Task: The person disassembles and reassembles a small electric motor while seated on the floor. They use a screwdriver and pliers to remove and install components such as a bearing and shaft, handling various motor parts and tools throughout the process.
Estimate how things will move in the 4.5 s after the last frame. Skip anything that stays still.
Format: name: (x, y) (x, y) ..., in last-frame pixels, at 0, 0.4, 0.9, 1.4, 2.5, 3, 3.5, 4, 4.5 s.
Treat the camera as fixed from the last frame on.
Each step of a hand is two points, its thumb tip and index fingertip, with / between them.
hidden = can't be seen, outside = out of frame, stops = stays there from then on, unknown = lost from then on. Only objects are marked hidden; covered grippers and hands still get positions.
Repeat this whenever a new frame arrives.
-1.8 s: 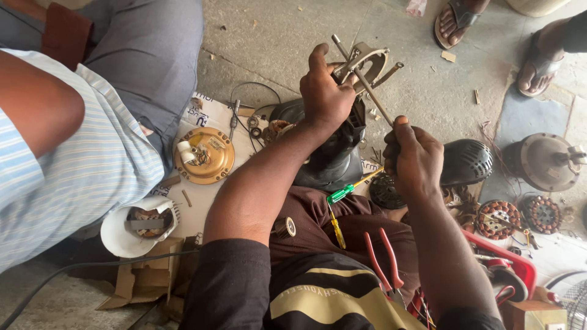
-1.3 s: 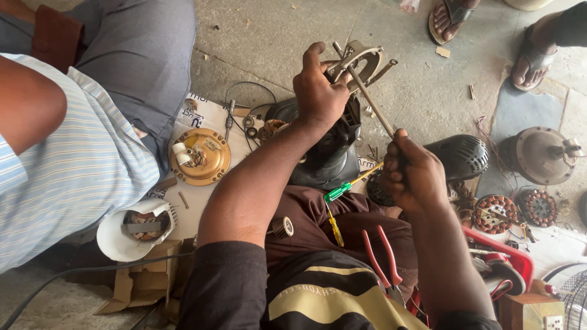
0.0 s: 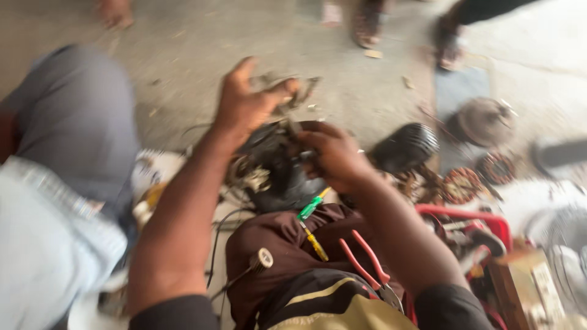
thick shiny steel shaft: (293, 126) (287, 115) (289, 120) (354, 162) (335, 189) (332, 190) (331, 192) (330, 198) (329, 198)
round metal motor housing with link arm: (280, 92) (302, 96) (305, 102) (295, 96) (279, 103) stops
left hand: (294, 87)/(257, 64) (315, 69)/(256, 67) (300, 82)/(266, 91) (298, 67)/(261, 80) (334, 181)/(335, 170) (332, 180)/(326, 170) (327, 173)/(325, 171) (312, 162)/(314, 162) (300, 158)/(308, 160)
right hand: (305, 133)/(295, 130) (295, 122)/(280, 137) (295, 126)/(279, 141) (370, 189)/(361, 201) (354, 208)/(341, 213) (353, 211)/(340, 214) (351, 212)/(340, 217) (350, 214)/(340, 221) (350, 216)/(339, 222)

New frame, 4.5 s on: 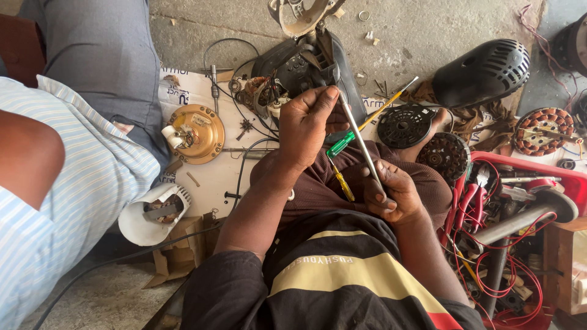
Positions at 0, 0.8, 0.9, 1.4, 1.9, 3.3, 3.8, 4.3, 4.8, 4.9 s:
thick shiny steel shaft: (361, 144) (358, 143) (358, 143) (399, 132) (387, 148) hidden hidden hidden hidden hidden
slim steel shaft with grooved end: (248, 149) (248, 149) (248, 149) (248, 149) (248, 149) (248, 149) (246, 150) (150, 157) (141, 163) (140, 164)
left hand: (332, 92)/(343, 95) (330, 93)/(342, 93) (329, 93)/(341, 93) (263, 159)/(259, 147) (282, 212)/(273, 180) (231, 138)/(225, 146) (222, 152)/(221, 154) (142, 165)/(136, 156) (141, 167)/(132, 155) (139, 168)/(130, 155)
right hand: (383, 166)/(370, 172) (380, 164)/(368, 168) (379, 164)/(368, 168) (416, 158)/(413, 153) (405, 164)/(403, 160) (420, 174)/(420, 174) (419, 168)/(420, 171) stops

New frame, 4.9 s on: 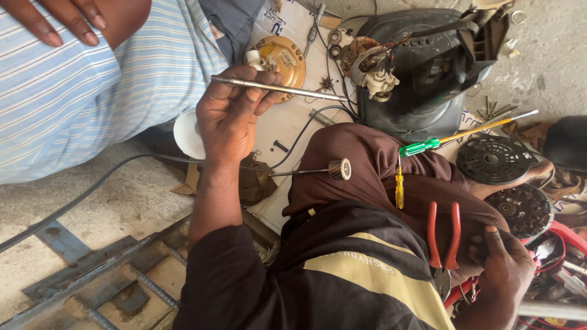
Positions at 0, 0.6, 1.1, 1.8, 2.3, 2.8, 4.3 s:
slim steel shaft with grooved end: (279, 88) (277, 90) (315, 113) (438, 165) (413, 159) (388, 149) hidden
small cylindrical motor rotor: (339, 170) (339, 170) (339, 170) (345, 178) (333, 158) (330, 153) hidden
thin dark worn shaft: (299, 172) (299, 172) (299, 172) (284, 181) (279, 162) hidden hidden
left hand: (253, 89)/(253, 73) (253, 90)/(250, 73) (308, 106)/(314, 91) (345, 193)/(354, 164) (336, 174)/(340, 142) (340, 163)/(341, 139) (349, 157)/(353, 153)
right hand: (491, 228)/(488, 229) (491, 228)/(487, 228) (501, 207)/(498, 201) (443, 163)/(443, 152) (428, 160)/(427, 152) (401, 151)/(400, 143) (452, 202)/(463, 190)

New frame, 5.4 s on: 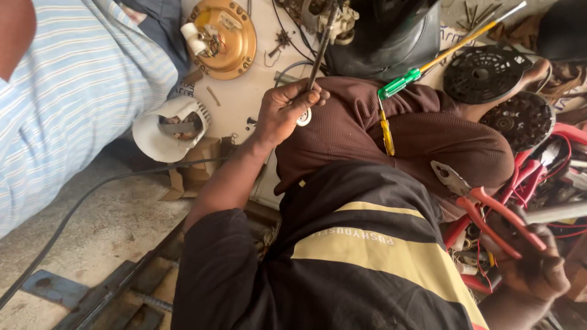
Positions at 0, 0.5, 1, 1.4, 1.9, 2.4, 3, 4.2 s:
slim steel shaft with grooved end: (321, 55) (336, 72) (342, 88) (334, 102) (314, 62) (378, 145) (357, 136) (432, 94)
small cylindrical motor rotor: (303, 116) (302, 120) (299, 118) (298, 117) (295, 115) (297, 125) (299, 136) (306, 129)
red-handled pliers: (482, 206) (488, 189) (564, 190) (519, 169) (488, 172) (461, 196) hidden (443, 193)
left hand: (314, 96)/(321, 88) (320, 109)/(324, 105) (322, 116)/(325, 111) (321, 123)/(324, 117) (307, 101)/(311, 95) (345, 142)/(347, 135) (328, 147)/(322, 122) (241, 100)/(230, 89)
right hand: (552, 250)/(529, 227) (526, 233)/(505, 224) (545, 217)/(549, 201) (432, 171)/(448, 135) (468, 190)/(467, 169) (450, 224)/(446, 215) (380, 144)/(375, 131) (502, 112)/(481, 112)

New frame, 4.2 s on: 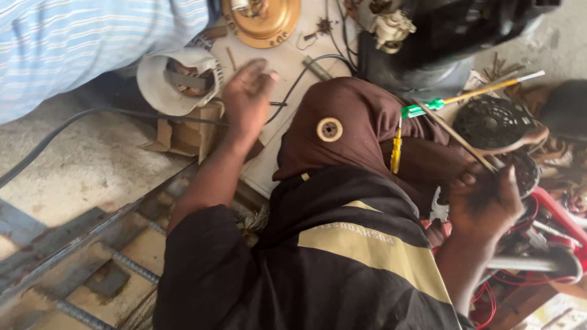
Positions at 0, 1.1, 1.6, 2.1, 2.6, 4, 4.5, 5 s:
thick shiny steel shaft: hidden hidden hidden hidden (484, 91) (495, 180) (488, 202) (446, 136)
slim steel shaft with grooved end: (456, 136) hidden (477, 157) stops
small cylindrical motor rotor: (329, 130) (322, 138) (318, 135) (320, 135) (311, 111) (336, 128) (343, 151) (358, 165)
left hand: (275, 80)/(267, 65) (319, 156)/(330, 121) (316, 150)/(324, 117) (320, 155)/(325, 118) (294, 97)/(307, 105) (329, 128)/(335, 116) (345, 165)/(343, 124) (451, 166)/(461, 154)
right hand: (514, 173)/(495, 167) (497, 179)/(495, 161) (486, 147)/(484, 146) (442, 116)/(443, 115) (435, 114)/(439, 114) (492, 247)/(492, 231) (527, 230)/(521, 212) (443, 186)/(439, 159)

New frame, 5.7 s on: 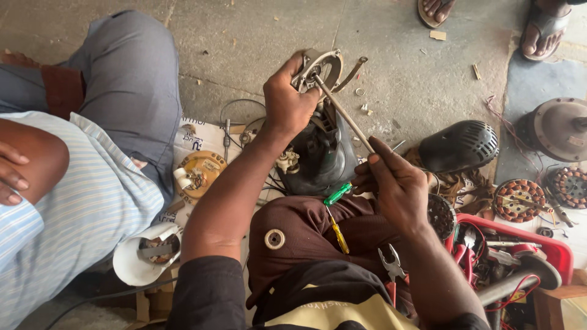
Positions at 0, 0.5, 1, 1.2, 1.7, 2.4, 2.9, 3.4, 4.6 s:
thick shiny steel shaft: (349, 119) (347, 107) (343, 107) (345, 104) (341, 101) (343, 96) (336, 88) (337, 88) (355, 103)
left hand: (316, 82)/(308, 48) (312, 78)/(300, 53) (316, 76)/(303, 53) (318, 76)/(307, 53) (310, 32)/(303, 61) (315, 32)/(298, 72) (312, 32)/(296, 73) (315, 31)/(303, 71) (320, 26)/(313, 76)
right hand: (375, 159)/(371, 140) (371, 140)/(368, 123) (361, 137)/(359, 120) (364, 134)/(361, 118) (358, 128)/(354, 115) (361, 116)/(359, 103) (353, 104)/(350, 102) (347, 97)/(344, 102) (349, 90)/(347, 91)

